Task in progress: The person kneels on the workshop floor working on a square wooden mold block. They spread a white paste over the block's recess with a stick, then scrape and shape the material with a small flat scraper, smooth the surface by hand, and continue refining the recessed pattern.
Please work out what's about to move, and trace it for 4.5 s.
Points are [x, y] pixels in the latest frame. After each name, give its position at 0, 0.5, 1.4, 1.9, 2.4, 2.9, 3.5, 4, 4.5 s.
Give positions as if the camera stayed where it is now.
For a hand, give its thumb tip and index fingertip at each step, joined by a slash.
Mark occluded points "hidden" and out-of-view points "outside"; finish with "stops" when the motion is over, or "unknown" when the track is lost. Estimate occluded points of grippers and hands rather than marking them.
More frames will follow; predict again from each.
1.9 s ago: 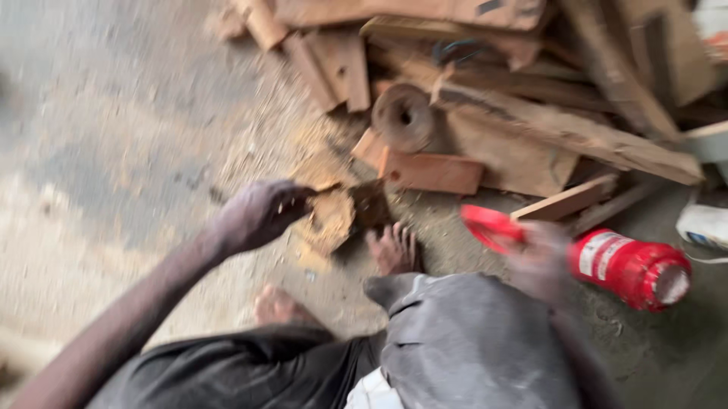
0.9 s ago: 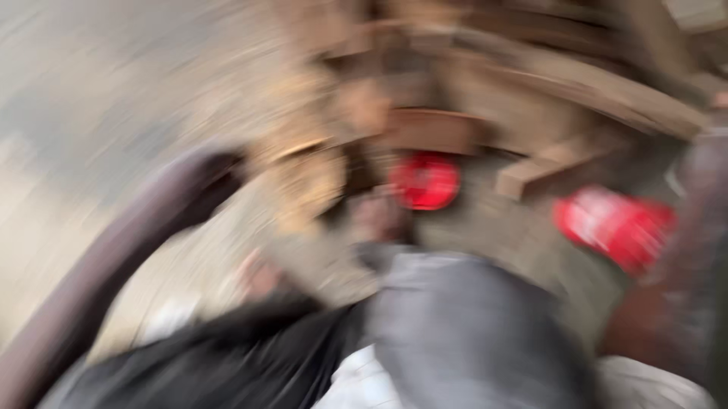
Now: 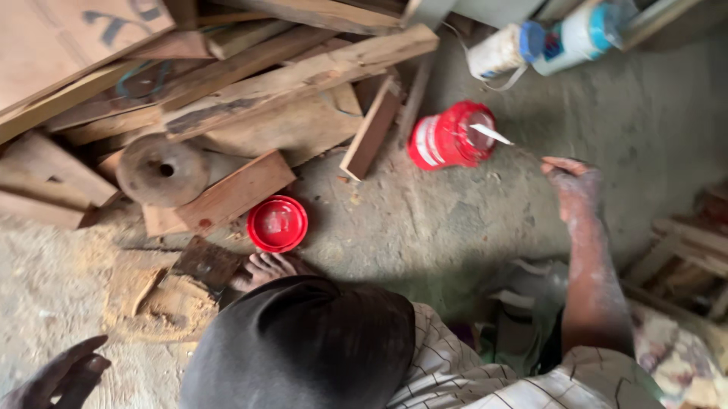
red plastic jar lid: [278, 224] [278, 224] [278, 224] [278, 224] [278, 224] [505, 118] [468, 105] hidden hidden
thin glue stick applicator: [518, 148] [434, 124] [109, 260] [119, 267] stops
left hand: [105, 355]/[103, 334] [82, 352]/[79, 331] outside [20, 362]/[17, 336] [52, 377]/[46, 357] [79, 365]/[75, 343] [95, 357]/[89, 336] [96, 323]/[91, 300] [56, 304]/[56, 288]
right hand: [539, 161]/[541, 152] [466, 132]/[458, 122] [76, 219]/[81, 234] [287, 183]/[285, 163] [302, 189]/[307, 168] [494, 131]/[515, 122] [445, 120]/[480, 76] unknown

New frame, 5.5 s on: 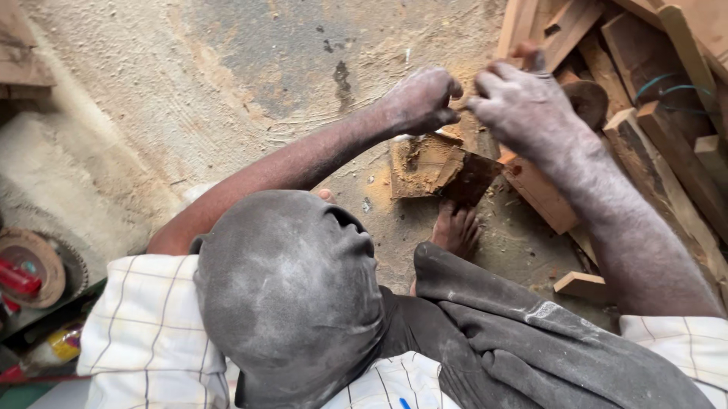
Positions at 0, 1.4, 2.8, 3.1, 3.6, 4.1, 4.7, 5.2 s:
thin glue stick applicator: hidden [426, 90] [422, 108] [415, 100] [419, 105] [416, 89] [415, 83] [419, 94]
flat rusty metal scraper: [470, 177] [451, 181] [460, 157] [457, 182] [447, 160] [453, 179] [446, 183] [442, 162]
left hand: [454, 111]/[450, 111] [431, 79]/[427, 86] [419, 106]/[422, 108] [410, 82]/[413, 85] [417, 100]/[417, 103] [420, 81]/[418, 85] [417, 71]/[414, 78] [423, 92]/[420, 98]
right hand: [487, 101]/[475, 96] [459, 190]/[451, 174] [461, 162]/[454, 152] [456, 185]/[449, 177] [444, 164]/[437, 155] [446, 184]/[441, 173] [444, 192]/[439, 177] [439, 173]/[431, 164]

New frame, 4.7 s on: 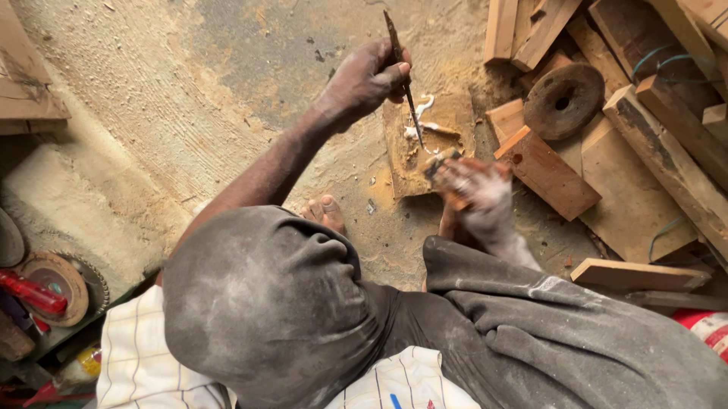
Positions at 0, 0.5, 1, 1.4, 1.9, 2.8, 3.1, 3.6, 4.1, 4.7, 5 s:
thin glue stick applicator: [404, 80] [408, 89] [416, 118] [394, 81] outside hidden hidden hidden hidden hidden hidden
flat rusty metal scraper: [447, 176] [441, 155] [446, 145] [469, 163] [429, 168] [466, 140] [429, 147] [443, 118] [424, 148] [448, 151] [432, 143]
left hand: [406, 67]/[404, 75] [414, 87]/[412, 94] [417, 101]/[419, 104] [392, 65]/[396, 66] outside [412, 45]/[416, 43] [376, 133]/[374, 106] [402, 125]/[400, 84] stops
right hand: [446, 185]/[440, 171] [438, 166]/[430, 158] [457, 159]/[448, 146] [463, 173]/[453, 157] [425, 175]/[422, 156] [465, 149]/[458, 143] [435, 145]/[423, 129] [450, 127]/[430, 119] [432, 147]/[420, 135] [474, 141]/[454, 140] [443, 147]/[430, 143]

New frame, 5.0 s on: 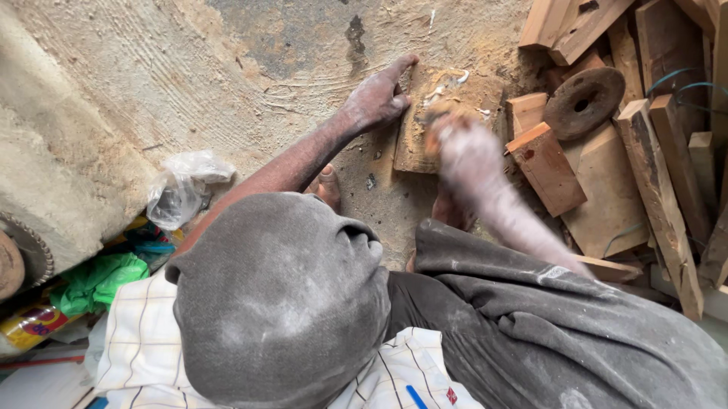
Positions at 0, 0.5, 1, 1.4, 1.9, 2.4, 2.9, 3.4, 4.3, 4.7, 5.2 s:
flat rusty metal scraper: [444, 125] [455, 138] [459, 86] [437, 119] [479, 124] [479, 115] [459, 117] [464, 126] [461, 107] [455, 89] [460, 110]
left hand: [408, 98]/[414, 56] [408, 96]/[414, 53] [398, 93]/[412, 57] [386, 99]/[412, 58] [402, 98]/[409, 64] [399, 96]/[414, 59] stops
right hand: [455, 132]/[441, 124] [465, 133]/[443, 117] [474, 104]/[454, 93] [449, 141]/[433, 121] [491, 135]/[490, 133] [484, 117]/[486, 111] [466, 132]/[444, 120] [479, 143]/[456, 130] [450, 139]/[447, 128] [460, 107]/[449, 103] [472, 124]/[458, 109]

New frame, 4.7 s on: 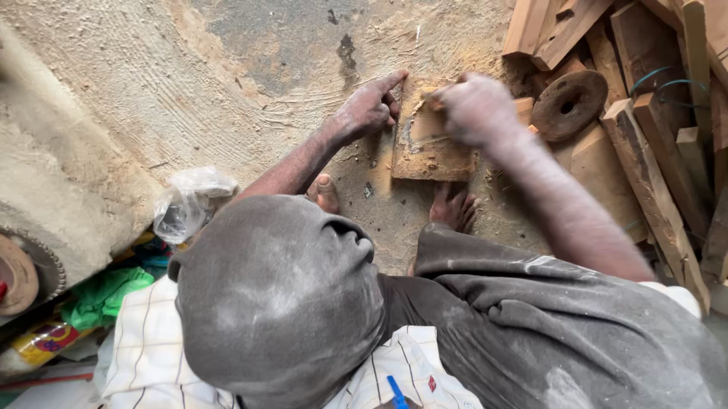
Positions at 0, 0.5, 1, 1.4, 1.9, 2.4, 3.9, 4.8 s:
flat rusty metal scraper: [441, 98] [448, 117] [440, 147] [438, 151] [427, 154] [461, 148] [438, 153] [455, 130]
right hand: [447, 114]/[436, 111] [461, 130]/[447, 117] [458, 146]/[443, 141] [441, 151]/[439, 129] [447, 157]/[428, 146] [478, 153]/[455, 136] [444, 160]/[427, 140] [467, 136]/[440, 118]

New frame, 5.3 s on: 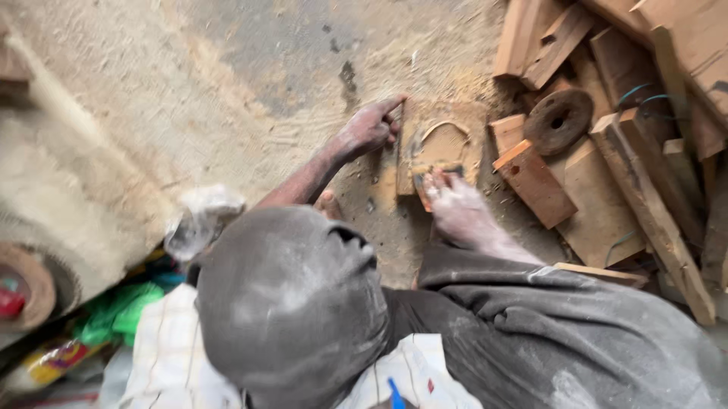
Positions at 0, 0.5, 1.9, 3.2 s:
flat rusty metal scraper: [435, 183] [460, 142] [471, 161] [461, 125]
right hand: [448, 170]/[435, 150] [462, 150]/[457, 150] [480, 157]/[481, 144] [473, 138]/[459, 132]

